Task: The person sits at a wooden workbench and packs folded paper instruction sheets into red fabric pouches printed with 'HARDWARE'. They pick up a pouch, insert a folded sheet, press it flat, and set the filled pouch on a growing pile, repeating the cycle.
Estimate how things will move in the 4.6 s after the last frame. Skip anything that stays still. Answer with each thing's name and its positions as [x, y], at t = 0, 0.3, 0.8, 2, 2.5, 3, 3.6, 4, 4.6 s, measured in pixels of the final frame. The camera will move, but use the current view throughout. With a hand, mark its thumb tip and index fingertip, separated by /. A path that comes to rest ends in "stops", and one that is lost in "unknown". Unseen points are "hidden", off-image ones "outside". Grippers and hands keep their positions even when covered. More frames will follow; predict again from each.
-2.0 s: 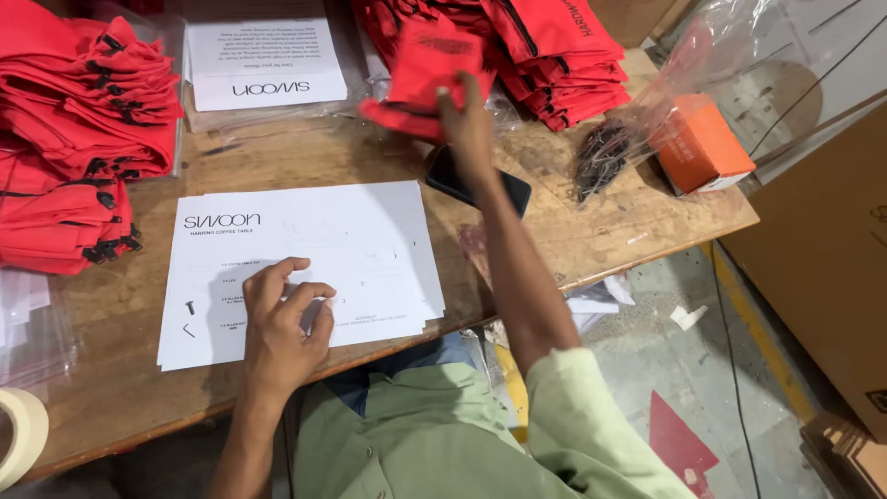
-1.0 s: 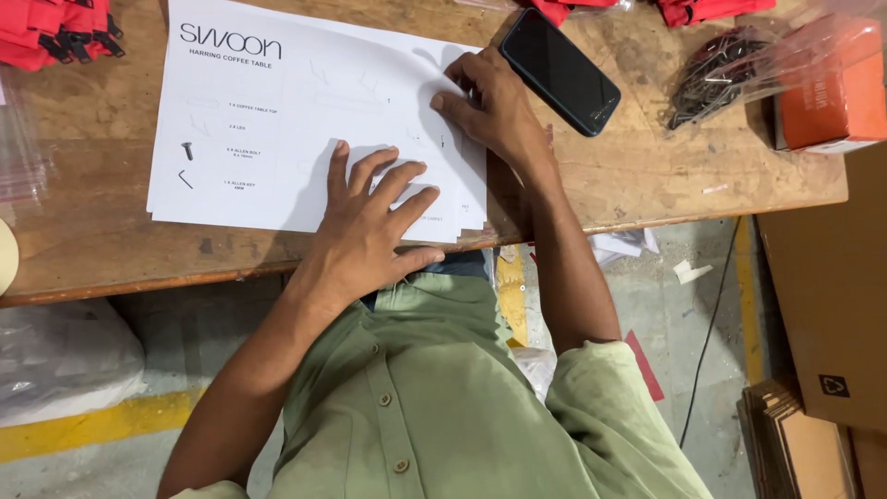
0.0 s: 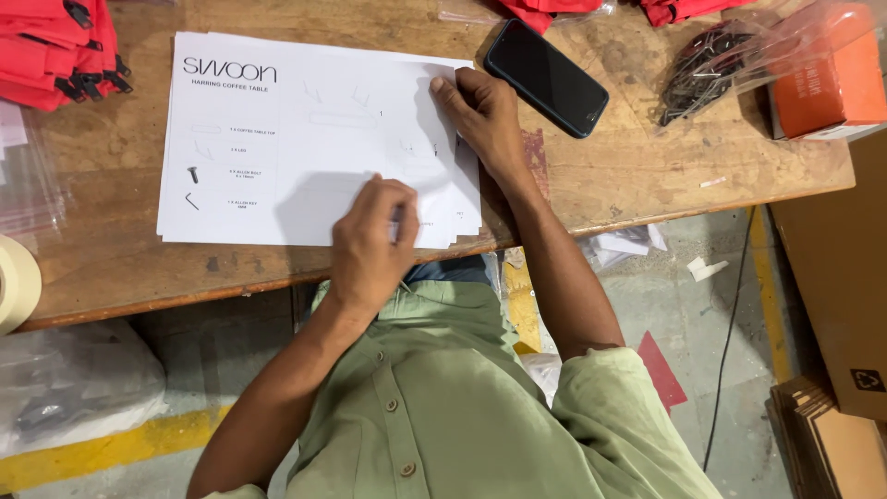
Swoon assembly instruction sheet: [319, 141] [316, 140] [306, 148] [292, 142] [290, 134] [311, 124] [394, 133] [403, 166] [380, 172]
Swoon care text sheet: hidden hidden hidden hidden outside [516, 89] [428, 62] [440, 272] hidden
left hand: [415, 202]/[409, 203] [378, 181]/[360, 179] [387, 203]/[359, 170] [368, 205]/[367, 188] [373, 203]/[354, 177] [311, 187]/[257, 149] [474, 249]/[483, 244] [328, 149]/[233, 48] [228, 111]/[199, 64]
right hand: [436, 82]/[454, 111] [460, 69]/[467, 30] [541, 110]/[555, 50] unknown

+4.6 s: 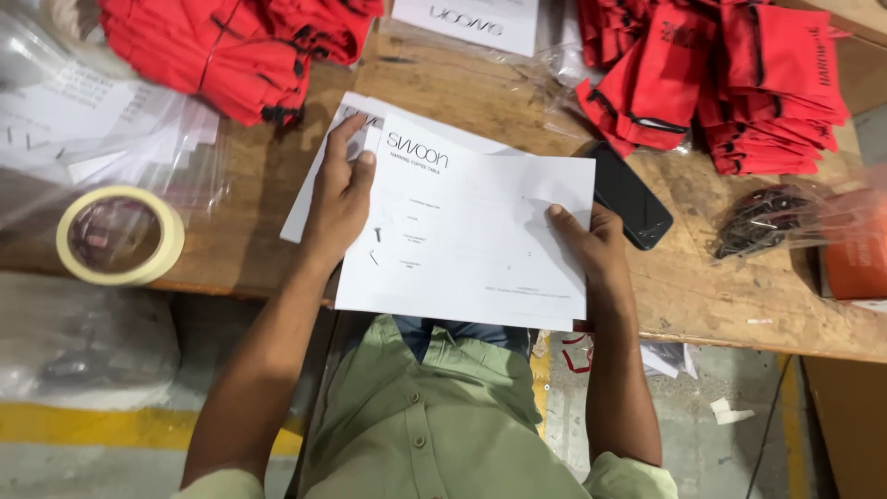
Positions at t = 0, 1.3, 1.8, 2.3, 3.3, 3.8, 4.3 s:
Swoon assembly instruction sheet: [468, 229] [459, 232] [457, 230] [436, 218] [445, 206] [421, 190] [408, 198]
left hand: [369, 154]/[360, 117] [361, 152]/[371, 127] [362, 151]/[372, 125] [339, 153]/[332, 107] [340, 147]/[344, 116] [347, 134]/[347, 109] [353, 138]/[369, 121]
right hand: [552, 209]/[545, 209] [536, 217]/[535, 219] [534, 217]/[534, 218] [547, 248]/[581, 204] [558, 240]/[599, 206] [475, 252]/[443, 194] [401, 281]/[385, 219]

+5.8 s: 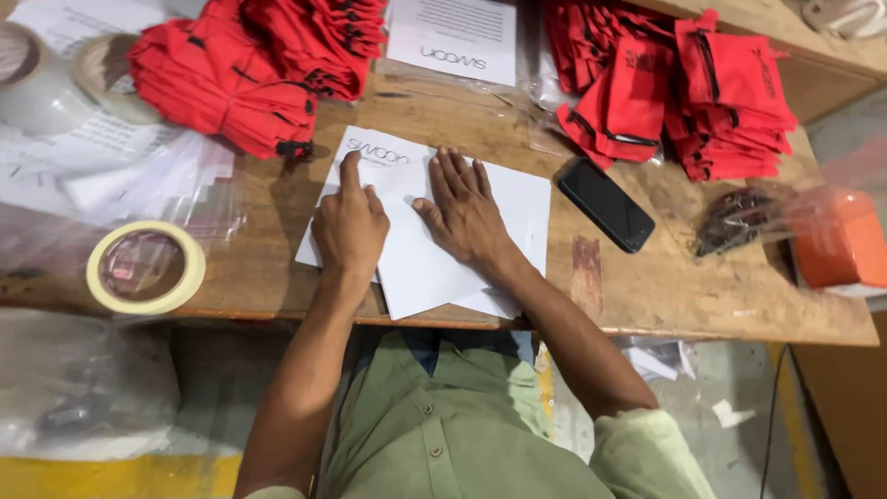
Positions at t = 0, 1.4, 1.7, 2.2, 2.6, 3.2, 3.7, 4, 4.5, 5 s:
Swoon assembly instruction sheet: [427, 236] [410, 230] [407, 225] [459, 176] [428, 203] [414, 214] stops
left hand: [373, 188]/[355, 152] [359, 181]/[366, 163] [354, 176]/[364, 161] [430, 230]/[438, 209] [434, 293]/[425, 265] [432, 290]/[423, 264] [436, 295]/[439, 269] [462, 290]/[438, 261] [453, 264]/[478, 226] [453, 263]/[475, 233]
right hand: [417, 202]/[439, 159] [463, 266]/[461, 236] [477, 322]/[471, 293] [468, 212]/[462, 217] [476, 238]/[447, 210] [467, 247]/[429, 231] [461, 253]/[429, 234] [459, 252]/[436, 225] [503, 251]/[492, 230] [500, 258]/[486, 230]

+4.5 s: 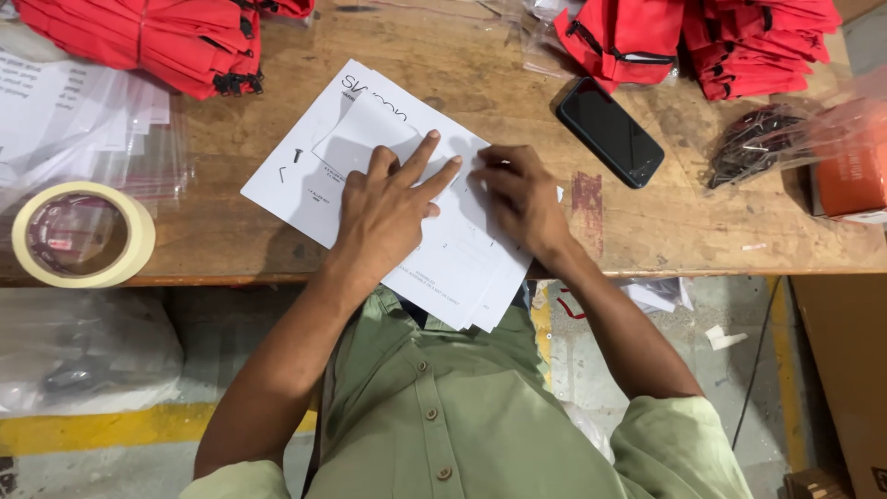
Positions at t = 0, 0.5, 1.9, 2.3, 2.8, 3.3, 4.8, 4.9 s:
Swoon assembly instruction sheet: [384, 152] [383, 150] [390, 157] [384, 140] [367, 106] [373, 103] [353, 130] [350, 126]
stack of Swoon instruction sheets: [403, 195] [403, 195] [401, 192] [407, 157] [393, 147] stops
left hand: [431, 209]/[457, 164] [431, 208]/[455, 171] [380, 144]/[360, 101] [416, 179]/[404, 135] [400, 158]/[400, 130] [403, 159]/[407, 117] [376, 167]/[388, 149] [370, 146]/[382, 135]
right hand: [489, 191]/[474, 167] [487, 198]/[469, 166] [466, 328]/[472, 240] [511, 250]/[470, 207] [446, 105]/[454, 49] [426, 106]/[439, 130] unknown

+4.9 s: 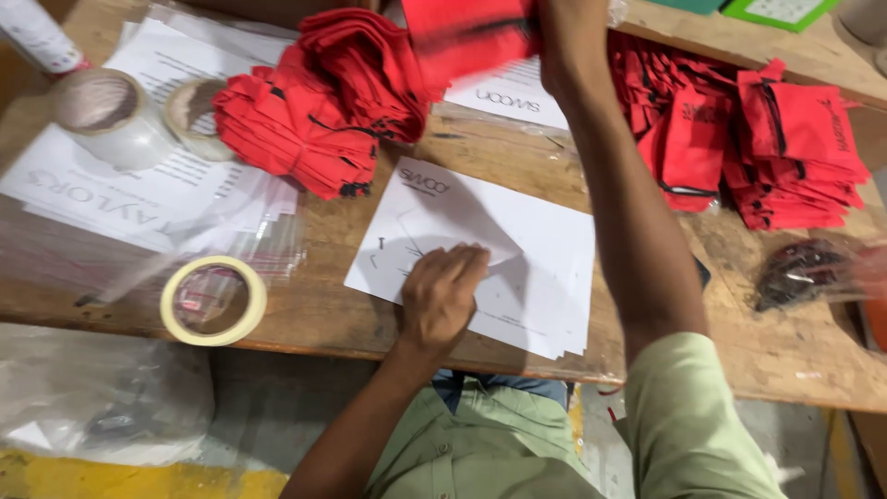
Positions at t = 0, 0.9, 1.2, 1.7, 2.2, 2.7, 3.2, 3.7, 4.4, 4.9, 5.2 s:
Swoon assembly instruction sheet: [457, 243] [473, 247] [474, 247] [396, 248] [558, 286] [619, 255] [589, 249] [583, 242] [652, 249] [588, 311] [588, 309]
red HARDWARE pouch: [468, 35] [456, 83] [458, 88] [500, 255] [474, 255] [493, 257] [530, 264] [513, 251] [492, 267] stops
spare red fabric pouch: [460, 25] [451, 67] [467, 106] stops
left hand: [472, 259]/[483, 252] [488, 279]/[499, 267] [494, 280]/[502, 271] [391, 310]/[402, 287] [586, 334]/[593, 314] [566, 278]/[547, 248] [598, 290]/[593, 263] [541, 288]/[545, 270] [536, 287]/[533, 282] [537, 286]/[537, 272] [536, 284]/[533, 274]
right hand: outside [450, 123]/[452, 83] [475, 127]/[472, 118] [538, 238]/[543, 215] [571, 333]/[575, 290] [626, 292]/[621, 264] [593, 264]/[565, 275] [577, 263]/[565, 263] [634, 277]/[639, 260] [592, 342]/[586, 316] [594, 338]/[590, 313]

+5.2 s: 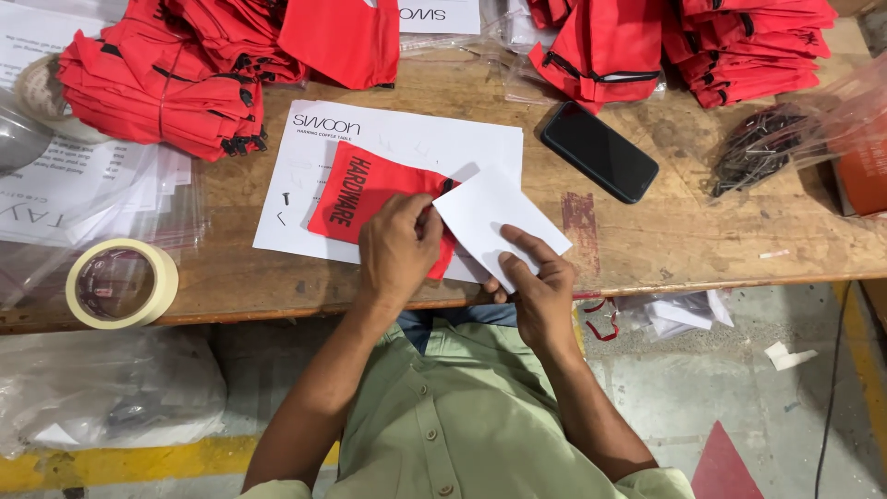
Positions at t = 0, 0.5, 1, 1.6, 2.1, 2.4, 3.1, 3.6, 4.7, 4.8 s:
Swoon assembly instruction sheet: [500, 227] [494, 230] [471, 246] [475, 246] [471, 238] [469, 239] [460, 238] [478, 239] [455, 229] [456, 220]
red HARDWARE pouch: [378, 202] [377, 203] [368, 192] [389, 177] [383, 188] [385, 183] [384, 190] [403, 197] [394, 209] [394, 203]
left hand: [434, 211]/[431, 202] [433, 208]/[427, 209] [435, 191]/[426, 192] [433, 229]/[434, 214] [439, 241]/[428, 227] [447, 210]/[448, 195] [427, 239]/[429, 216] [462, 222]/[465, 210] [439, 230]/[439, 216] [440, 228]/[438, 215]
right hand: [508, 256]/[505, 231] [496, 264]/[489, 241] [478, 283]/[460, 267] [477, 262]/[465, 240] [469, 250]/[462, 224] [453, 257]/[440, 256] [466, 255]/[484, 209] [475, 253]/[488, 215] [450, 243]/[450, 230] [448, 240]/[450, 232]

